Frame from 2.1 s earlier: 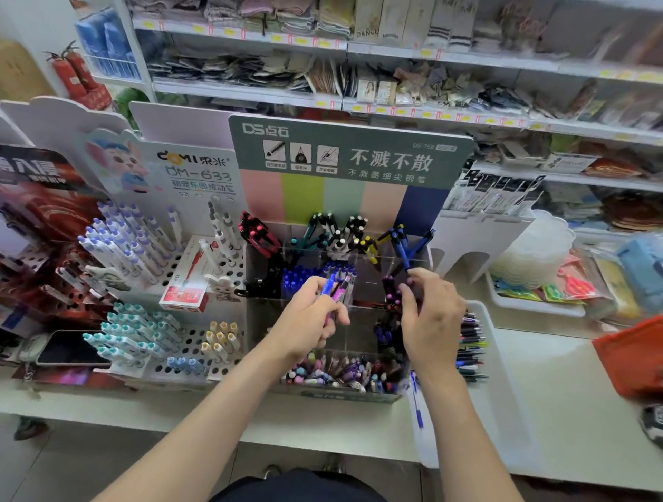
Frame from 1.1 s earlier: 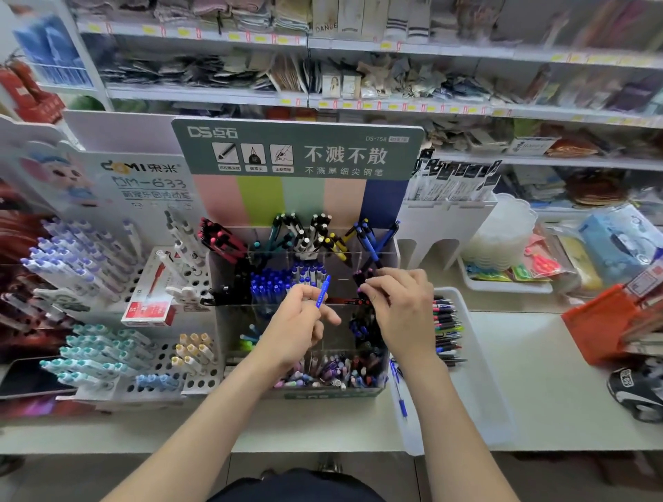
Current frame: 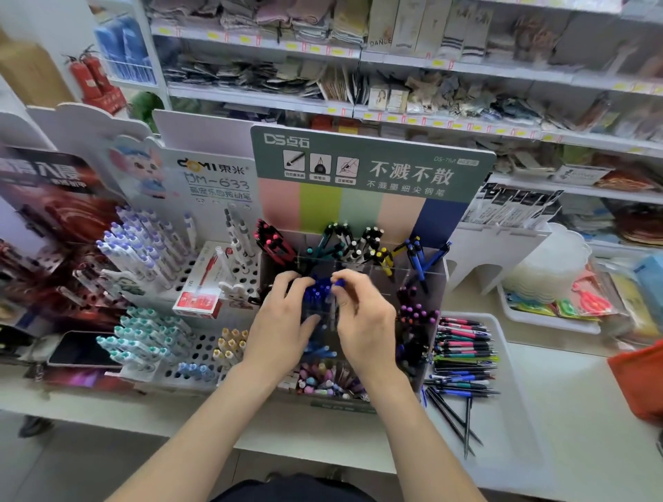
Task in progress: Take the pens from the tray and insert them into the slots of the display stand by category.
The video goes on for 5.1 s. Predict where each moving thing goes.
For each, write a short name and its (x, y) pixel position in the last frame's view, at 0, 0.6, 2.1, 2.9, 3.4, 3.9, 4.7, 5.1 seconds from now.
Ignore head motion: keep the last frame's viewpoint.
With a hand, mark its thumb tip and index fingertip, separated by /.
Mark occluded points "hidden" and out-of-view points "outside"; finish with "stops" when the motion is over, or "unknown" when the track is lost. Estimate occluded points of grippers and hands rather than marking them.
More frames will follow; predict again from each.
bunch of black and blue pens: (452, 414) (452, 414) (443, 402) (443, 396) (443, 400) (464, 391) (494, 372) (441, 330)
left hand: (315, 317)/(310, 280) (307, 302)/(307, 280) (433, 423)/(435, 421) (427, 424)/(431, 419) (427, 422)/(428, 418) (449, 426)/(446, 418) (480, 346)/(493, 318) (423, 386)/(444, 354)
right hand: (342, 290)/(339, 276) (325, 301)/(329, 294) (429, 417)/(459, 412) (460, 426)/(457, 398) (466, 434)/(462, 426) (462, 407)/(470, 401) (456, 369)/(456, 367) (408, 316)/(413, 333)

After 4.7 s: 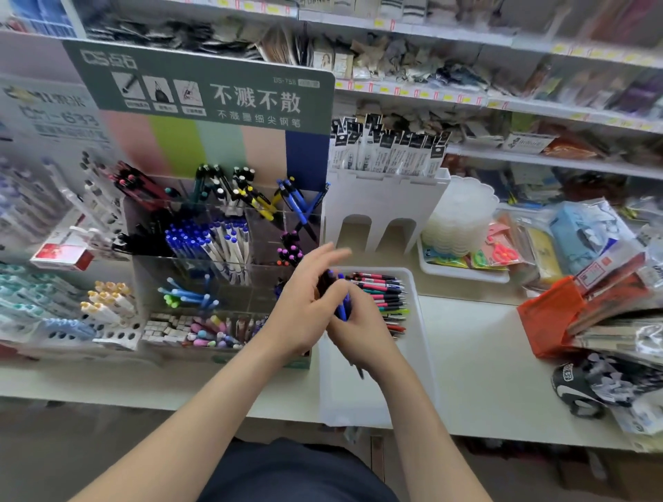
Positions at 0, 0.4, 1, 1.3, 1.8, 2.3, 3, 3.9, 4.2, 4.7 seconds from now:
bunch of black and blue pens: (338, 298) (277, 255) (218, 262) (213, 257) (180, 267) (143, 247) (198, 230) (138, 236) (134, 233) (147, 229)
blue pen with black grip: hidden hidden (241, 259) (220, 259) (229, 243) (203, 224) (300, 202) hidden hidden hidden
white pen with blue cap: hidden hidden hidden hidden hidden hidden hidden (209, 217) (196, 231) (188, 215)
left hand: (337, 278)/(352, 251) (271, 317)/(295, 286) (229, 300)/(230, 290) (226, 290)/(219, 286) (196, 285)/(184, 290) (159, 255)/(159, 261) (210, 239)/(210, 247) (161, 251)/(158, 249) (158, 254)/(153, 248) (166, 252)/(166, 235)
right hand: (318, 304)/(319, 302) (246, 245)/(264, 266) (237, 220)/(231, 214) (233, 224)/(222, 218) (275, 227)/(268, 224) (227, 213)/(223, 204) (303, 207)/(303, 187) (214, 217)/(209, 213) (199, 218)/(196, 217) (187, 206)/(181, 191)

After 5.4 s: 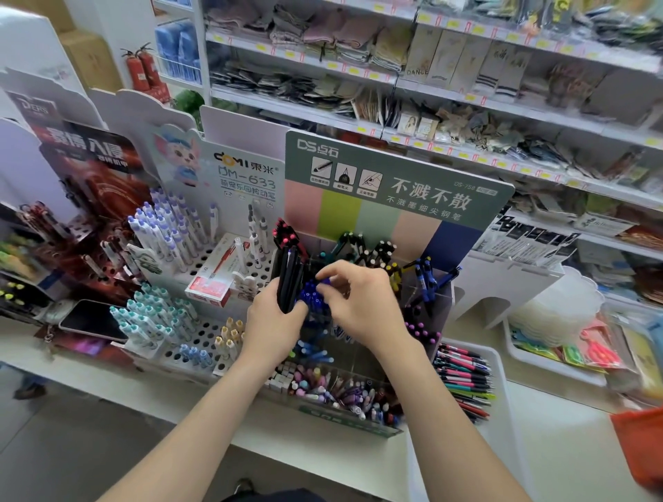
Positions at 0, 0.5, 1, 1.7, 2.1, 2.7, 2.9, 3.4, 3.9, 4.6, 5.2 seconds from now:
bunch of black and blue pens: (290, 279) (301, 284) (288, 289) (294, 286) (299, 286) (301, 286) (299, 287) (296, 284) (307, 302) (370, 317) (282, 308)
blue pen: hidden (383, 286) (332, 326) (355, 277) (347, 275) hidden hidden hidden hidden hidden hidden
blue pen with black grip: hidden hidden hidden hidden hidden hidden hidden hidden (357, 314) (456, 293) hidden
white pen with blue cap: hidden hidden hidden hidden hidden hidden hidden hidden hidden (361, 299) (274, 305)
left hand: (303, 302)/(305, 295) (312, 305)/(311, 287) (301, 312)/(299, 290) (309, 302)/(300, 282) (314, 305)/(308, 290) (315, 306)/(311, 293) (312, 308)/(308, 299) (316, 298)/(312, 288) (323, 314)/(320, 318) (369, 328)/(373, 337) (295, 334)/(293, 333)
right hand: (327, 279)/(325, 271) (397, 276)/(395, 271) (333, 301)/(328, 302) (357, 277)/(355, 269) (344, 276)/(347, 272) (337, 279)/(340, 280) (343, 279)/(343, 286) (329, 270)/(322, 271) (396, 286)/(389, 286) (455, 289)/(456, 275) (385, 288)/(390, 277)

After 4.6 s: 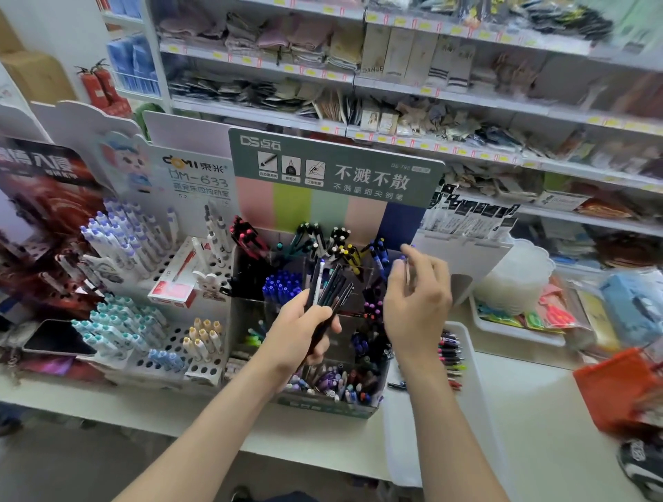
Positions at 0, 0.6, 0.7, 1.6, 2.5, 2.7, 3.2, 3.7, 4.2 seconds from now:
bunch of black and blue pens: (326, 298) (243, 300) (230, 298) (228, 287) (211, 281) (218, 281) (206, 279) hidden hidden
black pen: hidden (326, 266) (284, 261) (276, 256) hidden hidden hidden hidden hidden
teal pen: hidden (248, 302) (238, 301) (230, 303) (211, 292) (217, 291) (211, 285) (223, 286) (297, 228)
white pen with blue cap: (317, 283) (235, 298) (225, 296) hidden (212, 271) (215, 274) (203, 275) (217, 272) (234, 266)
left hand: (326, 309)/(331, 317) (258, 323)/(256, 323) (243, 320)/(247, 317) (224, 294)/(237, 309) (205, 283)/(212, 303) (207, 287)/(211, 308) (200, 288)/(206, 302) (217, 286)/(223, 294) (219, 285)/(239, 275)
right hand: (402, 264)/(402, 251) (331, 267)/(336, 257) (293, 260)/(298, 247) (274, 259)/(281, 249) (255, 265)/(260, 257) (236, 268)/(239, 267) (261, 255)/(270, 246) (240, 263)/(234, 257) (291, 236)/(294, 228)

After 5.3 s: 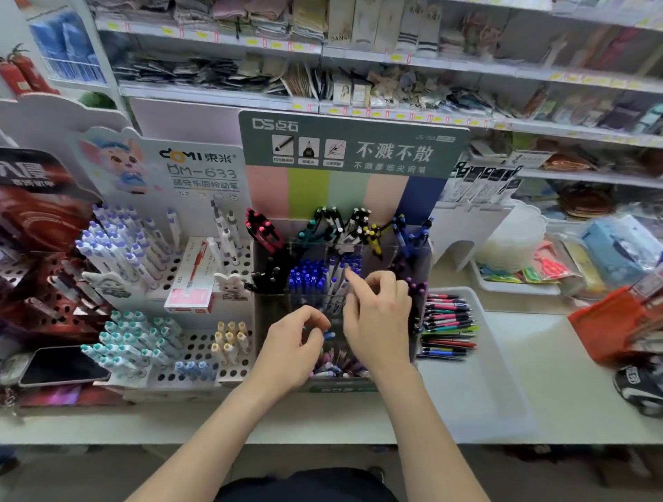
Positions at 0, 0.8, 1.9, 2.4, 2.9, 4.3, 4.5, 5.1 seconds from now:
bunch of assorted pens: (445, 347) (442, 346) (433, 360) (440, 371) (503, 325) (349, 300) (332, 303) (312, 322)
left hand: (317, 327)/(330, 325) (436, 394)/(437, 387) (418, 392)/(419, 390) (432, 389)/(430, 384) (475, 334)/(494, 346) (365, 329)/(356, 333) (352, 331)/(342, 345) (332, 341)/(328, 360)
right hand: (354, 294)/(351, 269) (454, 359)/(453, 323) (457, 369)/(451, 366) (451, 385)/(447, 369) (480, 332)/(482, 322) (364, 294)/(372, 272) (348, 299)/(346, 277) (420, 291)/(422, 286)

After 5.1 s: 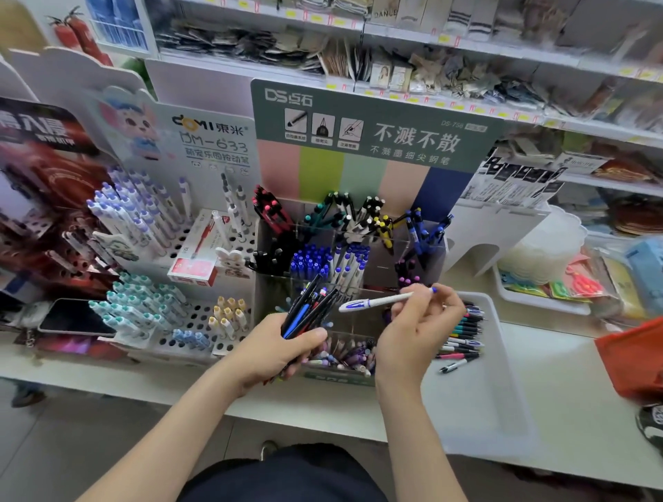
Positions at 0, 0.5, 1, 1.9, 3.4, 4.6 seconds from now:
bunch of assorted pens: (307, 309) (310, 324) (291, 300) (232, 245) (239, 280) (281, 266)
black pen: hidden hidden (324, 292) (284, 254) hidden hidden
left hand: (326, 332)/(319, 350) (333, 336)/(325, 359) (314, 318)/(307, 335) (254, 253)/(254, 263) (259, 294)/(261, 295) (303, 277)/(299, 281)
right hand: (425, 292)/(428, 288) (352, 332)/(347, 319) (344, 276)/(344, 269) (287, 261)/(291, 245) (286, 256)/(286, 249) (335, 214)/(337, 211)

